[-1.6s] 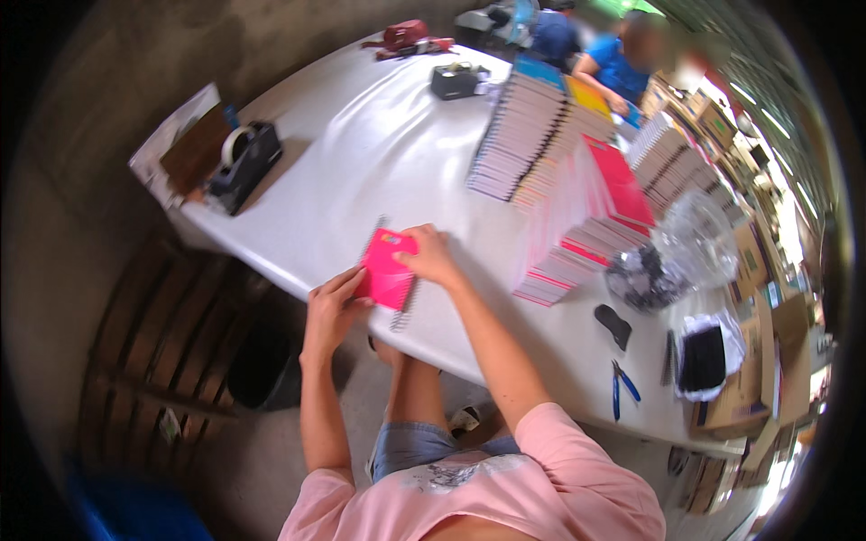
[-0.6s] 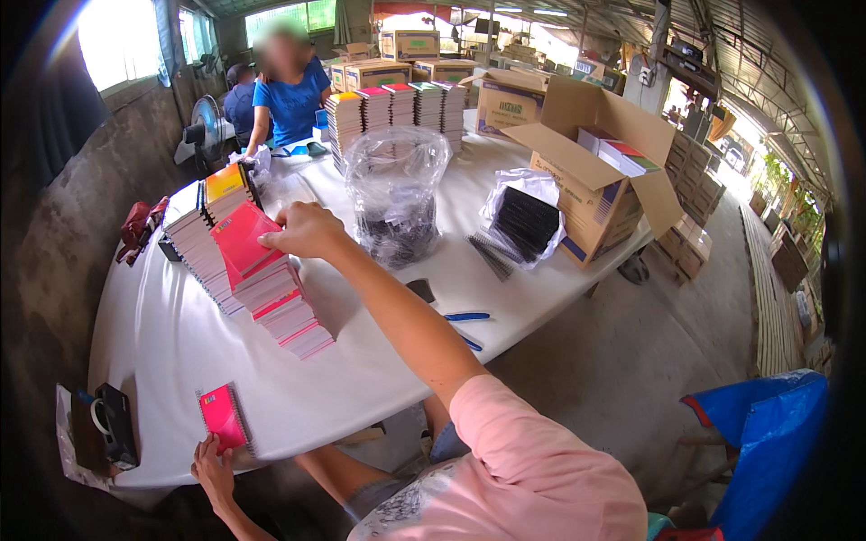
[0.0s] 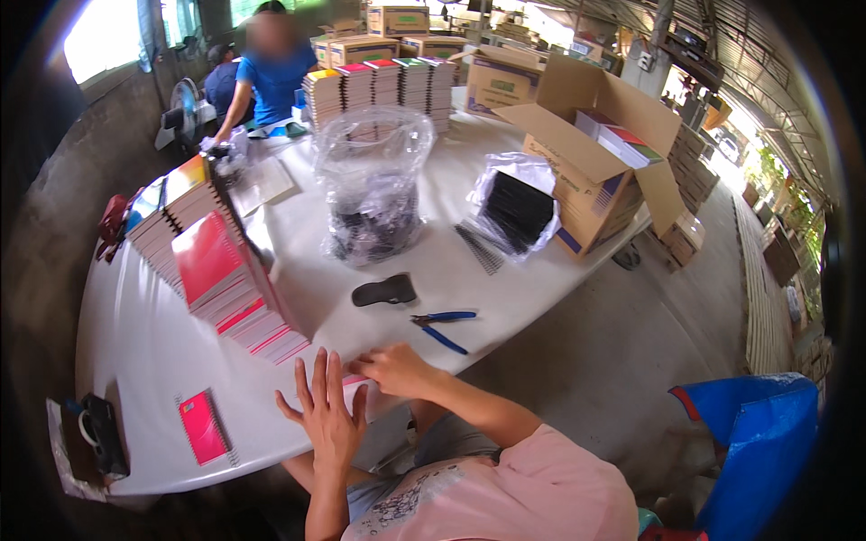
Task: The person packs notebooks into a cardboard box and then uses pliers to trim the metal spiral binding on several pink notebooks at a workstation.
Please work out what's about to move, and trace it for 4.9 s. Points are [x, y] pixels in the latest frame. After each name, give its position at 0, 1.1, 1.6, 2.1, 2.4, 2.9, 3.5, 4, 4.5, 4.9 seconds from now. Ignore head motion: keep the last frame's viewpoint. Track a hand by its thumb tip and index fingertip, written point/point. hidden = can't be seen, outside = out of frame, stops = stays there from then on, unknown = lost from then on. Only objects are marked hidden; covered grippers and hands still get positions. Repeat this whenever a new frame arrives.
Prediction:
pink notebook: [355, 380] [335, 379] [325, 380] [326, 378] [324, 378] [323, 381] [326, 380] [331, 379] [335, 385] [338, 380]
black spiral binding coil: hidden hidden [382, 346] [383, 355] [382, 357] [384, 353] [399, 363] [379, 364] [359, 376] [347, 373]
flat black rubber pad: [384, 291] [384, 291] [384, 291] [384, 291] [384, 291] [371, 287] [373, 337] [374, 338] [347, 364] [329, 349]
left hand: [350, 395]/[323, 369] [371, 371]/[336, 372] [366, 369]/[335, 363] [369, 366]/[331, 359] [371, 366]/[331, 360] [371, 371]/[331, 367] [366, 376]/[333, 376] [356, 379]/[315, 374] [357, 381]/[296, 369] [355, 379]/[297, 373]
right hand: [363, 373]/[341, 363] [471, 215]/[454, 197] [378, 352]/[369, 344] [380, 362]/[370, 353] [376, 355]/[361, 338] [383, 290]/[371, 281] [380, 336]/[361, 340] [365, 347]/[347, 344] [341, 351]/[325, 350] [345, 334]/[337, 333]

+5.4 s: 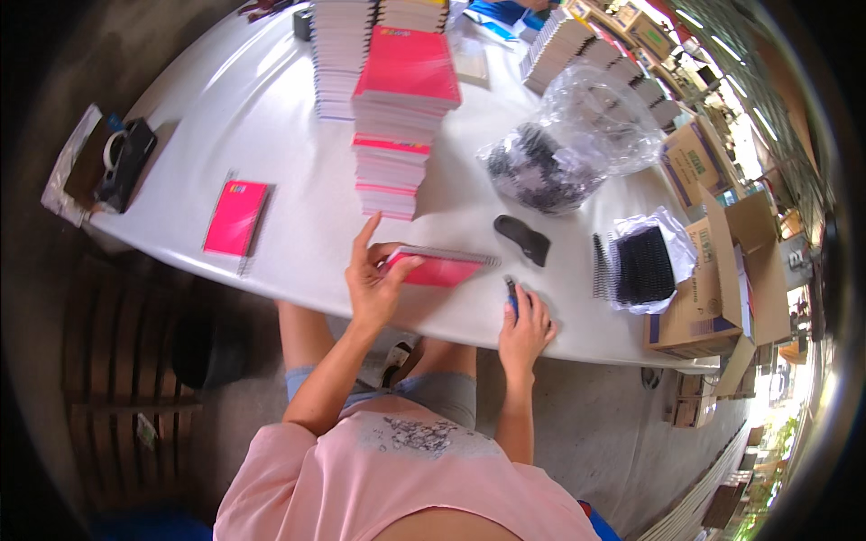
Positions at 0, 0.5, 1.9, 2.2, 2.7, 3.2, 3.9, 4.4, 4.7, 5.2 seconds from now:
pink notebook: [436, 266] [431, 252] [384, 264] [304, 250] [248, 216] [246, 217] [232, 220] stops
pink notebook: [409, 65] [409, 65] [409, 65] [409, 65] [409, 65] [409, 65] [409, 65] [419, 67] [418, 63] [384, 110]
black spiral binding coil: [448, 253] [440, 247] [390, 244] [291, 216] [227, 203] [226, 203] [206, 214] [206, 214] hidden hidden
blue-handled pliers: [516, 299] [439, 298] [527, 323] stops
left hand: [415, 257]/[380, 213] [418, 264]/[370, 220] [342, 259]/[293, 229] [247, 267]/[225, 247] [223, 250]/[213, 237] [221, 257]/[215, 243] [215, 264]/[176, 251] [218, 254]/[166, 254] [247, 250]/[192, 244] [313, 293]/[240, 294]
right hand: [505, 306]/[521, 286] [435, 313]/[440, 285] [468, 296]/[485, 265] [332, 240]/[352, 200] [263, 193]/[272, 175] [257, 198]/[264, 178] [416, 76]/[480, 53] [432, 77]/[460, 105] [436, 79]/[454, 102] [460, 150]/[471, 131]

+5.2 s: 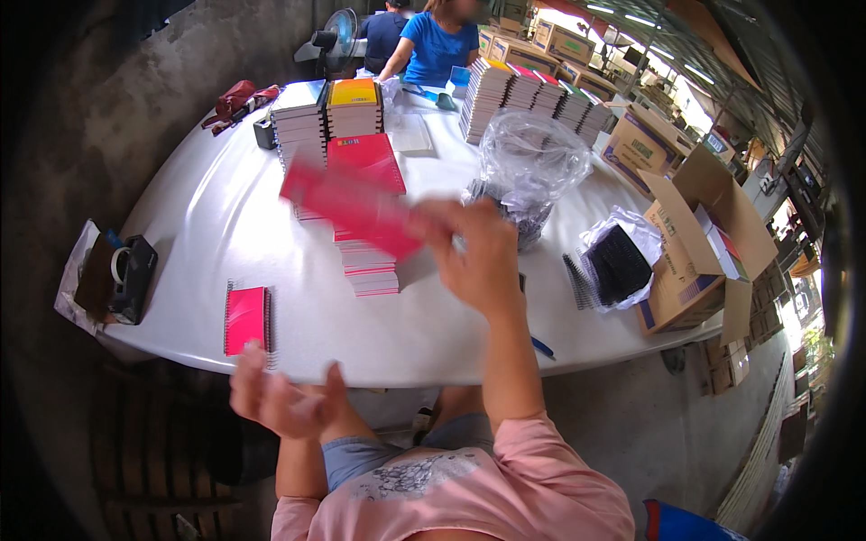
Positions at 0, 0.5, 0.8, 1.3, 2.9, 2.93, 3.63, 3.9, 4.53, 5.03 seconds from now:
pink notebook: [355, 210] [403, 335] [406, 341] [407, 340] [406, 334] [405, 333] [409, 332] [402, 335] [404, 335] [415, 338]
flat black rubber pad: [521, 283] [521, 283] [521, 283] [521, 283] [521, 283] [521, 283] [502, 276] [462, 341] [455, 346] [438, 325]
left hand: [334, 359]/[282, 362] [435, 354]/[407, 332] [436, 348]/[410, 334] [438, 349]/[420, 338] [449, 343]/[421, 325] [449, 343]/[421, 325] [449, 345]/[423, 327] [443, 347]/[416, 332] [438, 351]/[407, 337] [428, 346]/[395, 325]
right hand: [417, 227]/[421, 211] [473, 324]/[472, 299] [573, 279]/[587, 263] [592, 265]/[593, 260] [463, 344]/[458, 335] [461, 343]/[455, 334] [510, 283]/[506, 267] [478, 326]/[465, 313] [461, 330]/[446, 320] [456, 321]/[443, 310]

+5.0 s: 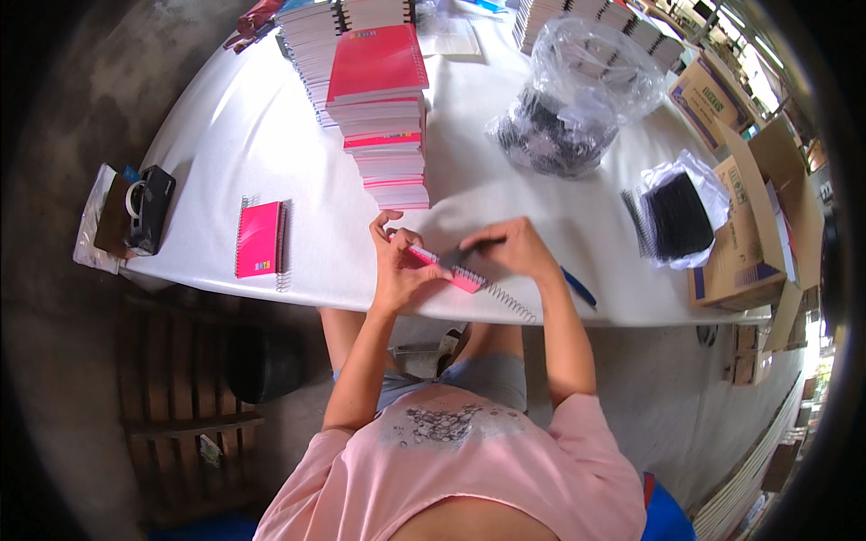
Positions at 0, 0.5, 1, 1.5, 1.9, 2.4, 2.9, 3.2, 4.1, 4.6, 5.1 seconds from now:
pink notebook: [437, 264] [433, 268] [431, 270] [429, 260] [432, 232] [418, 226] [387, 243] [335, 261] [273, 234] [267, 237] [255, 241]
black spiral binding coil: [492, 291] [455, 274] [431, 270] [432, 243] [446, 219] [441, 221] [396, 216] [337, 224] [310, 235] [303, 241] [275, 245]
flat black rubber pad: [467, 250] [445, 234] [423, 236] [566, 216] stops
blue-handled pliers: [575, 285] [575, 285] [575, 285] [575, 285] [513, 288] [449, 300] [524, 277] [542, 274] stops
left hand: [453, 274]/[417, 246] [446, 277]/[391, 221] [425, 265]/[387, 230] [403, 246]/[370, 218] [434, 243]/[381, 213] [430, 252]/[382, 242] [345, 250]/[305, 237] [277, 283]/[273, 265] [268, 281]/[244, 258] [264, 277]/[248, 262] [260, 278]/[249, 262]
right hand: [489, 247]/[475, 233] [460, 248]/[447, 230] [451, 237]/[433, 224] [550, 273]/[572, 245] [507, 297]/[513, 263] [450, 309]/[449, 271] [512, 284]/[522, 258] [380, 268]/[390, 215] [292, 207]/[293, 185] [274, 217]/[279, 194] [448, 51]/[470, 52]

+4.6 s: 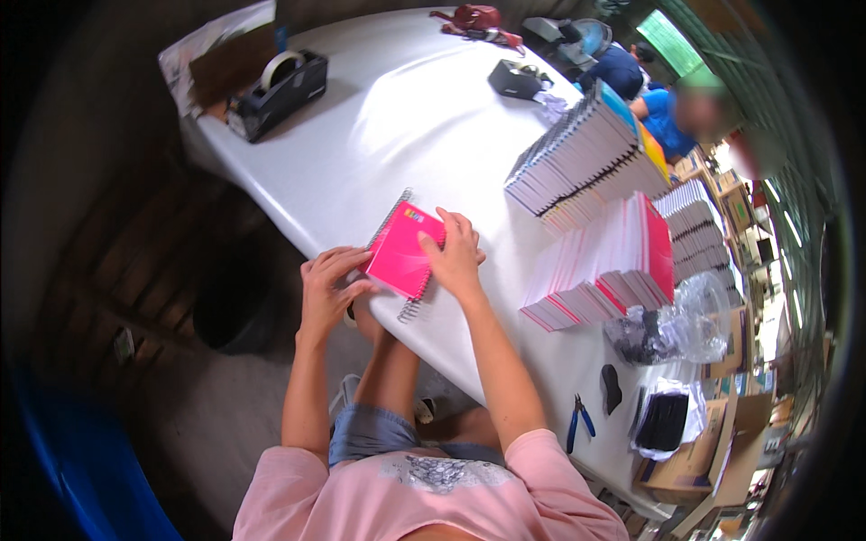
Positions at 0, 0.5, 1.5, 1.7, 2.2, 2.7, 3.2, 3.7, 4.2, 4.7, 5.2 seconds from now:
pink notebook: [658, 248] [658, 248] [533, 375] [532, 381] [532, 372] stops
black spiral binding coil: hidden hidden hidden hidden hidden [641, 383] [572, 401] [567, 408] [560, 423] [556, 419] [564, 420]
flat black rubber pad: [610, 388] [610, 388] [610, 388] [610, 388] [610, 388] [610, 388] [610, 388] [610, 388] [610, 388] [614, 380] [591, 409]
left hand: [375, 284]/[368, 256] [366, 279]/[369, 257] [534, 409]/[538, 375] [534, 403]/[533, 378] [542, 395]/[543, 371] [543, 396]/[539, 378] [547, 395]/[553, 371] [548, 398]/[550, 369] [548, 400]/[547, 367] [546, 403]/[537, 376] [549, 408]/[537, 378]
right hand: [423, 236]/[437, 216] [675, 274]/[670, 270] [561, 406]/[575, 384] [635, 399]/[651, 393] [656, 398]/[661, 390] [631, 394]/[635, 380] [564, 402]/[571, 392] [557, 408]/[567, 396] [562, 406]/[562, 386] [610, 391]/[614, 378] [572, 402]/[574, 394]

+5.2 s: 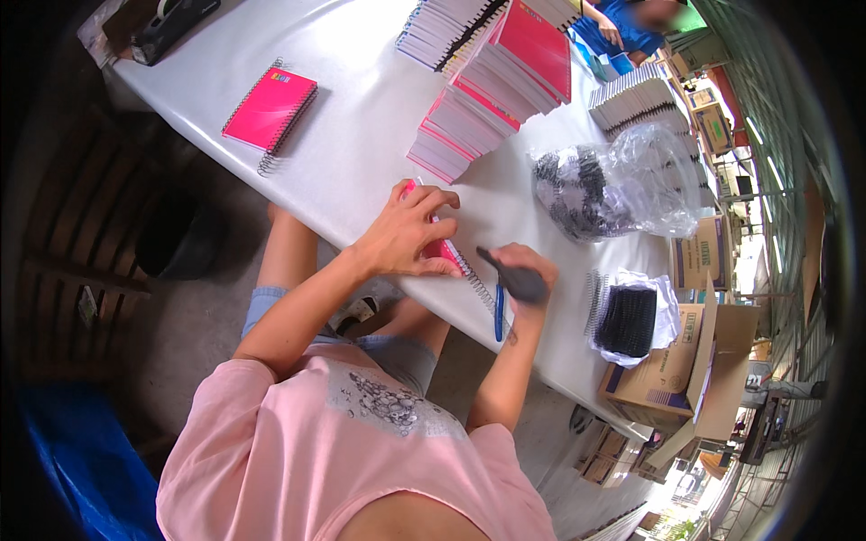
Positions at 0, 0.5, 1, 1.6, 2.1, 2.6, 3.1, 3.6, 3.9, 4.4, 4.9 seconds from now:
pink notebook: [434, 231] [441, 237] [447, 235] [449, 234] [444, 204] [440, 189] [403, 183] [305, 118] [286, 111] [272, 106] [272, 106]
black spiral binding coil: [480, 291] [479, 288] [461, 249] [461, 235] [456, 200] [461, 189] [408, 158] [280, 84] [257, 86] stops
flat black rubber pad: [516, 277] [482, 260] [467, 213] [511, 206] [535, 240] stops
blue-handled pliers: [501, 308] [501, 308] [501, 308] [501, 308] [508, 290] [445, 268] [489, 282] [484, 275] stops
left hand: [458, 273]/[440, 236] [447, 261]/[438, 203] [452, 254]/[436, 175] [450, 239]/[430, 181] [442, 211]/[424, 154] [419, 216]/[415, 163] [369, 174]/[336, 136] [241, 137]/[234, 118] [244, 134]/[240, 116] [249, 153]/[227, 114] [248, 120]/[220, 88]
right hand: [494, 270]/[491, 256] [480, 248]/[476, 230] [478, 225]/[470, 203] [516, 228]/[519, 209] [487, 300]/[515, 283] [430, 275]/[446, 238] [475, 288]/[499, 270] [344, 101]/[360, 81] [310, 92]/[321, 78] [307, 85]/[321, 57] [562, 74]/[576, 86]

